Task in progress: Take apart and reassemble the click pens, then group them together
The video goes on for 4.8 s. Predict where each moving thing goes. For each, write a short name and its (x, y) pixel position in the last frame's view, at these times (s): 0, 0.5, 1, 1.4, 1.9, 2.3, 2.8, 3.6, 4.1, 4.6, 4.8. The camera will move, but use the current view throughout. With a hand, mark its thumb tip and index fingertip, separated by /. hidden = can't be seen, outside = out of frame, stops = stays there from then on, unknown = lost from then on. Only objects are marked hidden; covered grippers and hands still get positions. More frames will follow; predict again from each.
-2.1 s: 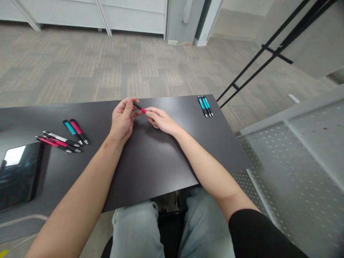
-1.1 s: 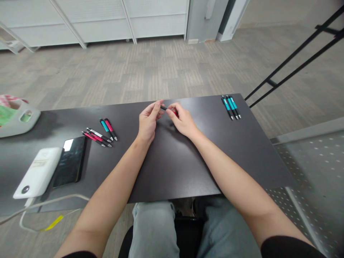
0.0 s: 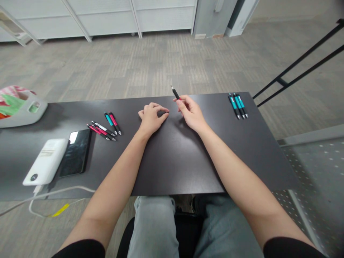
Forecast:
pink pen barrel: (183, 102) (175, 109) (171, 108) (169, 107) (169, 106) (174, 109) (174, 108) (173, 107) (178, 109) (185, 105) (187, 104)
black pen grip section: (176, 94) (169, 99) (165, 99) (163, 99) (159, 100) (164, 101) (165, 102) (164, 102) (160, 100) (150, 98) (151, 98)
white ink refill: hidden hidden hidden hidden hidden hidden hidden hidden (171, 105) (176, 98) (179, 96)
left hand: (167, 115)/(168, 112) (166, 96)/(168, 95) (165, 92)/(170, 96) (164, 91)/(169, 100) (162, 91)/(164, 100) (168, 91)/(166, 100) (170, 93)/(166, 102) (170, 93)/(164, 105) (162, 88)/(159, 100) (150, 86)/(148, 91) (162, 92)/(154, 93)
right hand: (174, 99)/(174, 104) (168, 102)/(171, 112) (163, 101)/(170, 114) (163, 102)/(169, 115) (163, 108)/(160, 104) (165, 105)/(169, 109) (166, 105)/(170, 110) (168, 105)/(169, 113) (167, 108)/(170, 109) (173, 100)/(177, 106) (176, 99)/(179, 104)

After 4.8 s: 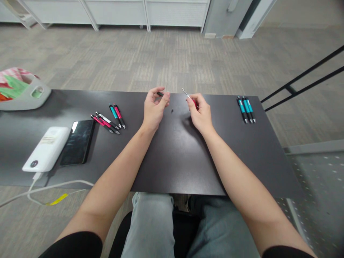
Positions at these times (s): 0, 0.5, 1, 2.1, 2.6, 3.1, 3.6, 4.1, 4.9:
black pen grip section: (160, 94) (171, 101) (175, 103) (176, 110) stops
small pen spring: (184, 90) (184, 91) (183, 91) (182, 91) (182, 92) (180, 96) (169, 93) (181, 107) (183, 111)
left hand: (171, 88)/(163, 89) (177, 110)/(177, 94) (178, 112)/(178, 96) (175, 116)/(174, 107) (175, 115)/(175, 108) (179, 102)/(176, 96) (169, 90)/(165, 94) (178, 112)/(182, 102) (181, 114)/(186, 103)

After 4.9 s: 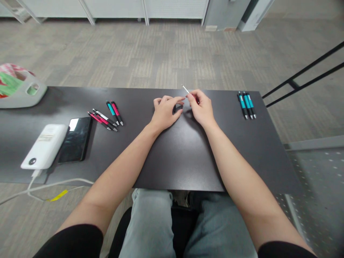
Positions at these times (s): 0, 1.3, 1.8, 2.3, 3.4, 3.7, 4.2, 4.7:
pink pen barrel: (195, 98) (194, 99) (191, 102) (200, 92) (194, 96) (196, 104) (193, 102) (201, 94)
white ink refill: (187, 91) (185, 92) (180, 95) (174, 94) (181, 106) stops
left hand: (180, 111)/(185, 99) (177, 108)/(182, 103) (179, 97)/(178, 91) (174, 92)/(173, 95) (179, 108)/(183, 108) (174, 103)/(177, 103) stops
right hand: (185, 91)/(187, 99) (184, 93)/(186, 100) (177, 97)/(182, 104) (195, 86)/(191, 90) (184, 94)/(188, 92) (188, 105)/(192, 105) (189, 108)/(190, 95) (192, 99)/(196, 86)

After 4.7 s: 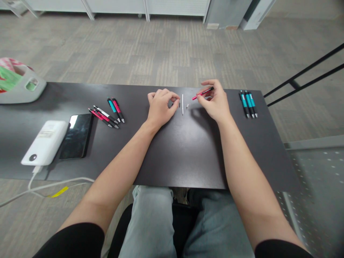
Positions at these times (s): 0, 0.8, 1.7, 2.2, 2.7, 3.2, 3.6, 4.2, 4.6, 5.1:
pink pen barrel: (203, 92) (195, 105) (198, 105) (190, 95) (186, 99) (188, 96) (196, 87) (204, 82) (196, 90) (196, 91)
white ink refill: (183, 104) (183, 104) (183, 104) (183, 104) (183, 104) (183, 104) (184, 104) (184, 96) (178, 87) (177, 87)
small white click mechanism piece: (187, 106) (187, 106) (186, 107) (180, 93) (179, 94) hidden hidden hidden hidden hidden
left hand: (175, 101)/(178, 101) (174, 101)/(176, 98) (181, 108)/(183, 108) (177, 91)/(179, 94) (175, 91)/(176, 92) (181, 100)/(181, 94) (184, 113)/(181, 113) (170, 99)/(173, 99) (163, 86)/(165, 87) (162, 88)/(165, 88)
right hand: (194, 97)/(198, 84) (198, 98)/(197, 94) (195, 98)/(191, 98) (186, 100)/(188, 100) (184, 104)/(184, 103) (183, 101)/(185, 100) (190, 93)/(191, 94) (197, 86)/(197, 84) (193, 95)/(192, 91) (194, 95)/(192, 92)

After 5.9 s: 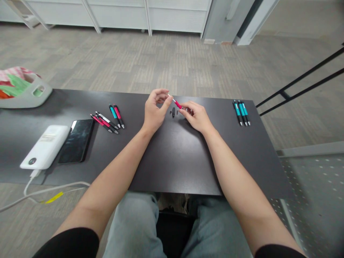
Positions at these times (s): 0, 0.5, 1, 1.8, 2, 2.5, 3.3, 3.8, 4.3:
pink pen barrel: (181, 108) (186, 101) (187, 100) (183, 107) stops
white ink refill: (173, 99) (187, 87) (188, 86) (172, 100) stops
small pen spring: (177, 113) hidden hidden (165, 94) stops
left hand: (172, 95)/(167, 93) (177, 112)/(178, 105) (178, 115)/(180, 115) (163, 90)/(160, 90) (165, 92)/(161, 91) (166, 93)/(162, 92) (165, 89)/(160, 91) stops
right hand: (176, 110)/(175, 109) (182, 104)/(181, 102) (183, 102)/(183, 102) (180, 109)/(178, 109) stops

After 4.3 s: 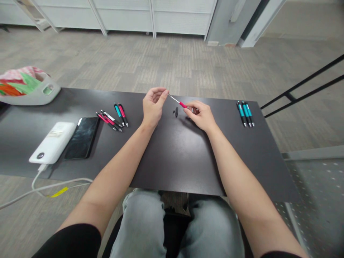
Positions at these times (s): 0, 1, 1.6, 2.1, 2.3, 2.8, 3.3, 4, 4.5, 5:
black pen grip section: (176, 112) (176, 112) (176, 112) (178, 110) (176, 102) (163, 93) (168, 94) (176, 101) stops
white ink refill: (175, 100) (175, 99) (179, 99) (185, 92) (188, 91) (176, 101) (176, 102) hidden hidden hidden
small pen spring: (169, 94) (170, 94) (177, 95) (183, 87) (186, 86) (172, 98) hidden hidden hidden hidden
left hand: (169, 88)/(163, 91) (169, 90)/(164, 91) (180, 101)/(175, 95) (178, 115)/(179, 108) (178, 104)/(178, 101) (163, 85)/(159, 86) (170, 88)/(163, 89) (179, 96)/(172, 96) (182, 99)/(173, 99) (181, 101)/(174, 100)
right hand: (182, 110)/(182, 110) (182, 109)/(181, 108) (182, 110)/(182, 107) (184, 107)/(185, 103) (185, 106)/(187, 102) (182, 114)/(182, 110) (182, 113)/(181, 110) (180, 110)/(182, 107) (185, 104)/(183, 110) (183, 107)/(185, 106)

